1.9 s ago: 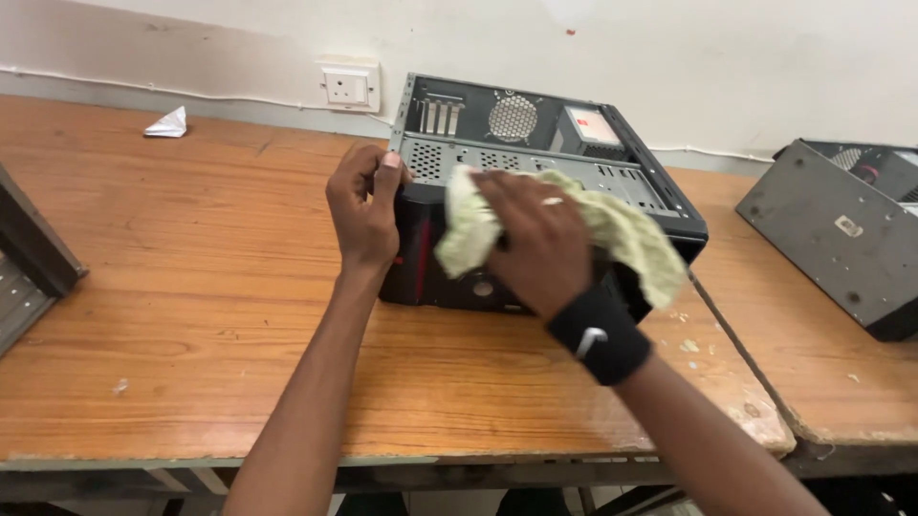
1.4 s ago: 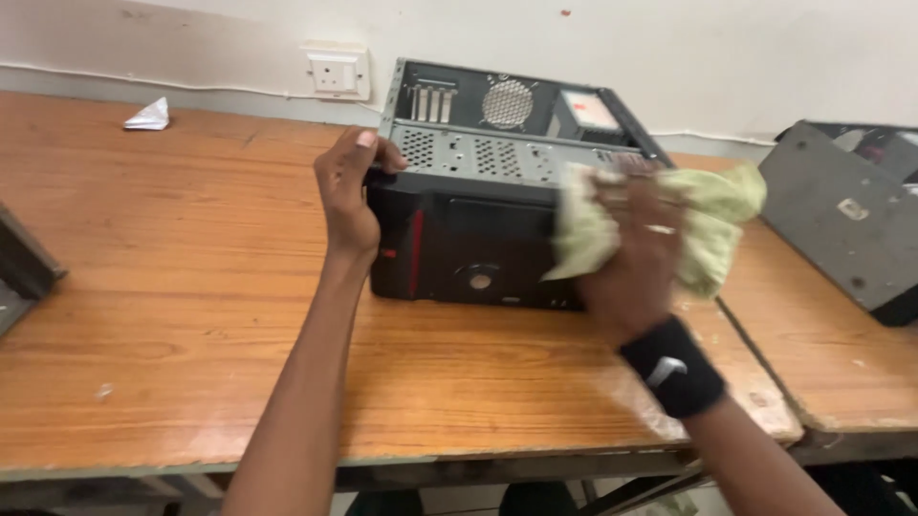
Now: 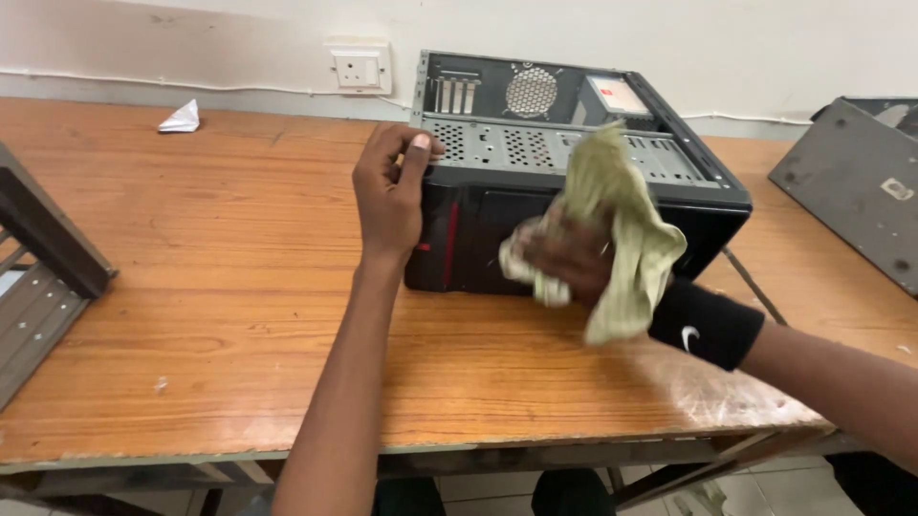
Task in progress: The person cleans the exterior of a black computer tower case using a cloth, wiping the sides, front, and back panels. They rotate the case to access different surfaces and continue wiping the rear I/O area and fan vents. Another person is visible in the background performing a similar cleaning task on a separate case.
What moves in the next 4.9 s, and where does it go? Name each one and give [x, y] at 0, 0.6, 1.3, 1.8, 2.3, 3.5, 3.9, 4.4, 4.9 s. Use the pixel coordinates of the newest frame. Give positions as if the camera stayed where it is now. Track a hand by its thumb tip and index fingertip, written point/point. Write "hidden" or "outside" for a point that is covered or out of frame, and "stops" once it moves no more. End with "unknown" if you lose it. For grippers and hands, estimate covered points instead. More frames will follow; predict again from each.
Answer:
black computer tower case: [559, 175] [589, 168] [610, 179] [619, 179] [618, 74] outside outside outside [524, 22]
light green checked cloth: [605, 241] [686, 266] [751, 282] [637, 207] [556, 120] [650, 66] [494, 57] [663, 92] [599, 24]
left hand: [425, 136]/[439, 151] [452, 145]/[460, 158] [458, 151]/[462, 162] [460, 159]/[461, 159] [440, 125]/[431, 74] [458, 35]/[423, 35] [444, 81]/[430, 90] [399, 81]/[373, 76] [399, 57]/[376, 57]
right hand: [519, 297]/[518, 314] [656, 202]/[600, 257] [741, 271]/[701, 259] [571, 220]/[554, 162] [567, 95]/[490, 76] [613, 63]/[624, 42] [432, 62]/[442, 42] [611, 103]/[620, 68] [568, 16]/[558, 14]

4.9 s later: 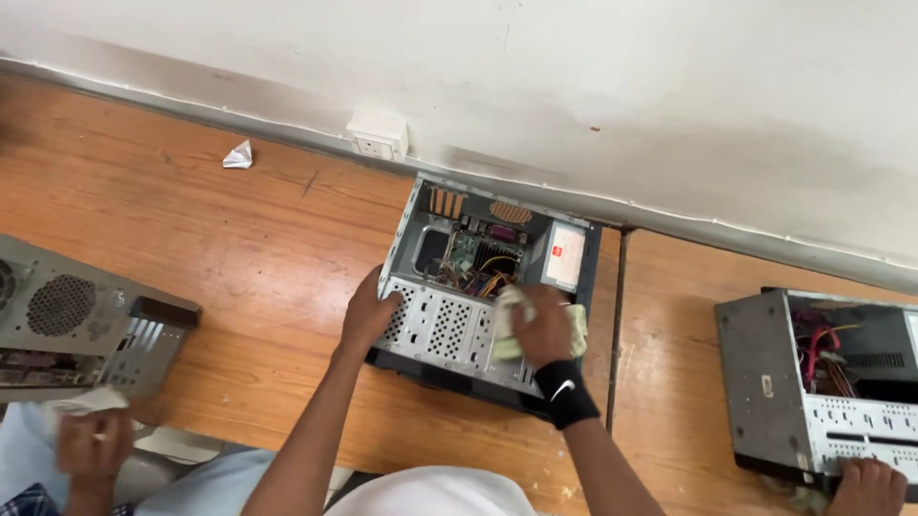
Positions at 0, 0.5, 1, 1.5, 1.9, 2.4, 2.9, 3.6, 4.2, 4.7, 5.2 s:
black computer tower case: [488, 294] [486, 295] [483, 293] [519, 280] [541, 307] [502, 379] [473, 378] [454, 389] [435, 354] [421, 325] [426, 323]
light green checked cloth: [534, 324] [568, 251] [571, 255] [637, 293] [689, 415] [644, 402] [605, 447] [551, 373] [510, 223] [542, 329] [342, 370]
left hand: [397, 295]/[387, 265] [422, 213]/[411, 189] [404, 218]/[404, 185] [438, 182]/[448, 137] [420, 226]/[421, 192] [367, 312]/[361, 289] [371, 275]/[360, 260] [370, 240]/[393, 231] [409, 288]/[415, 248] [428, 208]/[410, 232] [422, 216]/[404, 235]
right hand: [516, 308]/[516, 290] [577, 234]/[592, 226] [580, 239]/[595, 229] [654, 279]/[673, 264] [708, 406]/[713, 375] [659, 375]/[662, 350] [627, 421]/[632, 407] [594, 377]/[616, 331] [526, 204]/[528, 203] [579, 326]/[585, 307] [352, 366]/[354, 358]

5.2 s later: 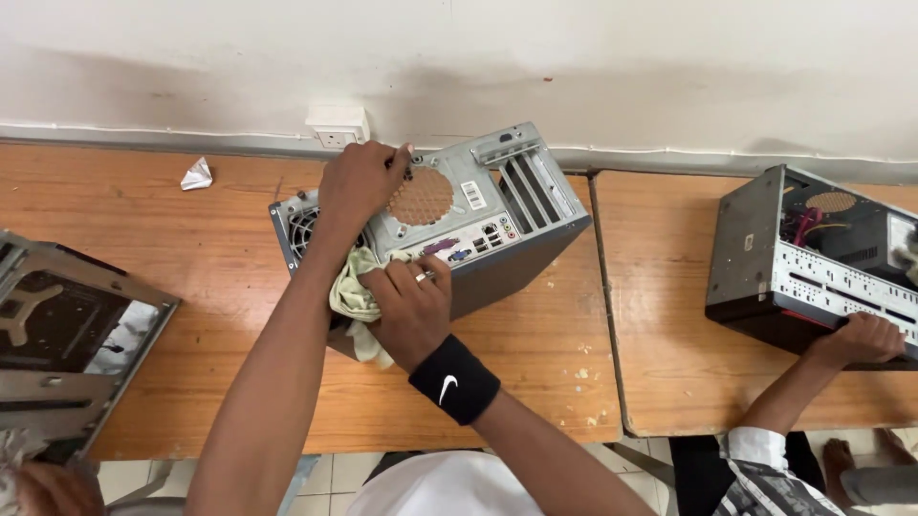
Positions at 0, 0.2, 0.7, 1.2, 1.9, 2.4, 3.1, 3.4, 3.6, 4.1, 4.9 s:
black computer tower case: [435, 234] [431, 237] [424, 249] [423, 252] [411, 258] [444, 259] [447, 260] [448, 259] [448, 263] [439, 257] [436, 254]
light green checked cloth: [364, 297] [429, 301] [427, 283] [562, 280] [534, 290] [491, 303] [607, 288] [677, 283] [726, 263] [538, 260] [540, 253]
left hand: [410, 148]/[395, 176] [416, 158]/[398, 181] [413, 156]/[399, 180] [419, 161]/[405, 186] [425, 180]/[406, 195] [438, 184]/[418, 201] [449, 187]/[422, 209] [446, 190]/[424, 210] [448, 190]/[425, 208] [442, 185]/[425, 200] [443, 182]/[424, 205]
right hand: [372, 294]/[373, 282] [437, 279]/[448, 265] [424, 298]/[427, 285] [569, 271]/[595, 261] [591, 275]/[621, 258] [478, 350]/[437, 292] [658, 291]/[659, 256] [708, 264]/[691, 234] [786, 271]/[749, 227] [521, 342]/[520, 266] [509, 298]/[534, 227]

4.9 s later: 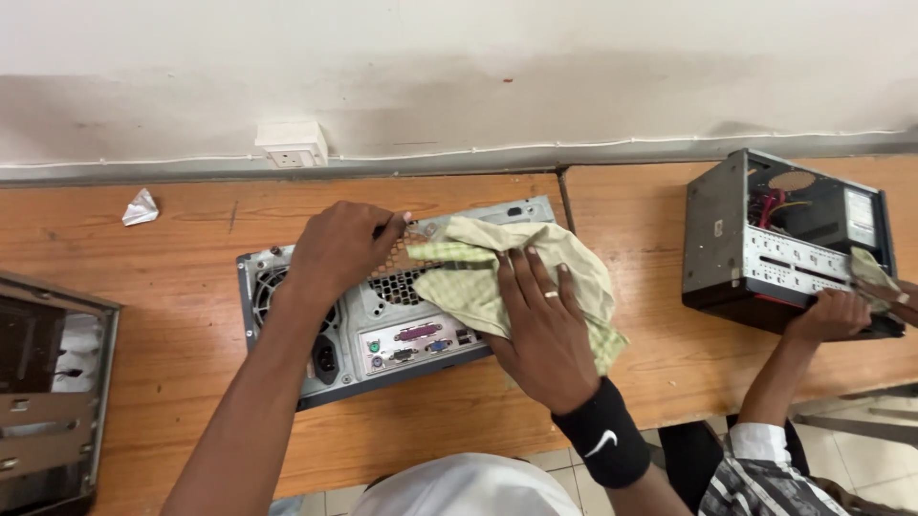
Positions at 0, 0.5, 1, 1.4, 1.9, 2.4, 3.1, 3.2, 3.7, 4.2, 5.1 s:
black computer tower case: [406, 298] [409, 297] [410, 304] [407, 304] [416, 304] [417, 315] [422, 333] [422, 334] [419, 330] [426, 329] [433, 314]
light green checked cloth: [516, 284] [512, 285] [513, 288] [512, 287] [513, 306] [528, 279] [589, 235] [581, 233] [469, 257] [542, 291] [561, 273]
left hand: [408, 216]/[391, 239] [409, 216]/[391, 235] [409, 223]/[391, 240] [408, 222]/[392, 240] [409, 222]/[390, 241] [411, 229]/[386, 254] [413, 246]/[397, 263] [414, 248]/[393, 268] [404, 245]/[397, 260] [342, 256]/[329, 264] [347, 243]/[329, 248]
right hand: [488, 333]/[508, 259] [492, 354]/[511, 273] [485, 351]/[513, 280] [488, 346]/[511, 271] [495, 375]/[510, 294] [568, 224]/[575, 184] [636, 202]/[623, 215] [604, 223]/[594, 234] [460, 309]/[432, 277] [562, 330]/[555, 302] [586, 287]/[568, 276]

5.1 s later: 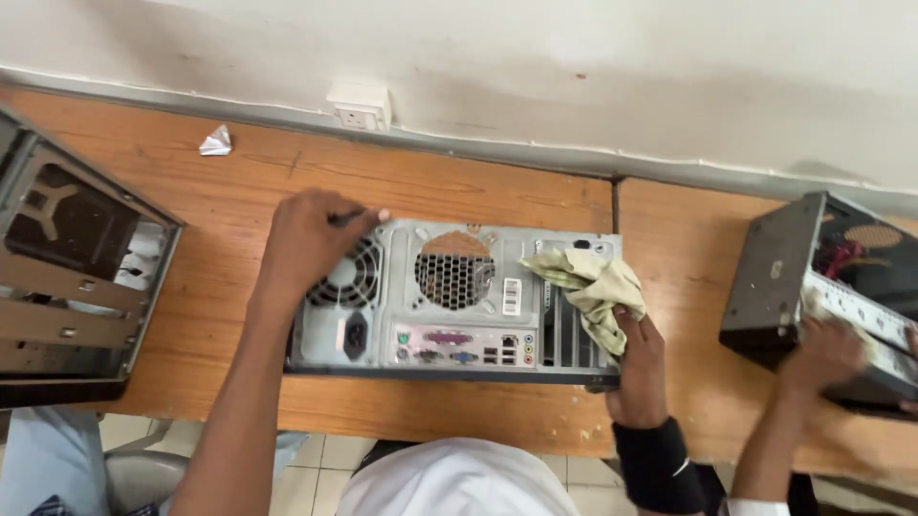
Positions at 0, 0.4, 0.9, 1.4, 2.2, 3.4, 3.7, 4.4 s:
black computer tower case: [456, 304] [464, 298] [482, 305] [456, 309] [474, 311] [478, 303] stops
light green checked cloth: [595, 290] [604, 285] [552, 262] [574, 280] [519, 228] [335, 301] [519, 242] [450, 294]
left hand: [386, 217]/[368, 219] [403, 206]/[381, 220] [397, 206]/[386, 214] [367, 195]/[380, 210] [322, 166]/[382, 179] [307, 170]/[362, 189] [320, 173]/[363, 196] [319, 178]/[353, 204]
right hand: [618, 310]/[602, 294] [629, 300]/[615, 289] [526, 314]/[549, 268] [572, 306]/[595, 281] [483, 278]/[491, 232] [348, 333]/[364, 315] [518, 256]/[530, 239] [436, 310]/[446, 292]

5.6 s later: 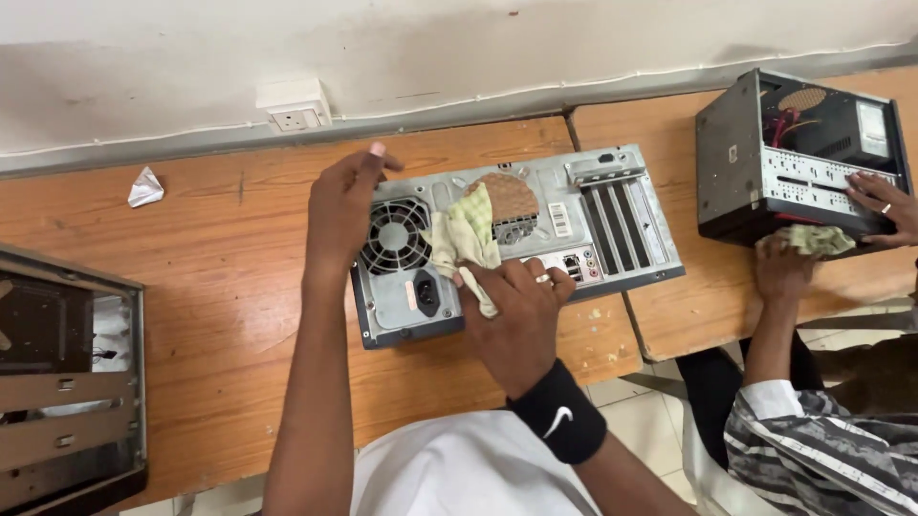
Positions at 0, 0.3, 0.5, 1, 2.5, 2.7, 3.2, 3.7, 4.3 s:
light green checked cloth: [463, 238] [600, 225] [616, 223] [421, 292] [554, 240] [552, 245] [628, 250] [426, 235] [404, 239]
left hand: [375, 142]/[397, 167] [380, 152]/[393, 175] [384, 154]/[394, 175] [382, 159]/[391, 178] [563, 256]/[564, 216] [562, 257]/[568, 232] [487, 212]/[486, 191] [368, 166]/[373, 138] [345, 175]/[363, 157]
right hand: [461, 283]/[467, 268] [596, 251]/[604, 236] [624, 238]/[635, 238] [462, 311]/[467, 260] [602, 255]/[568, 269] [595, 256]/[572, 281] [848, 248]/[820, 199] [376, 285]/[384, 259] [371, 290]/[368, 236]

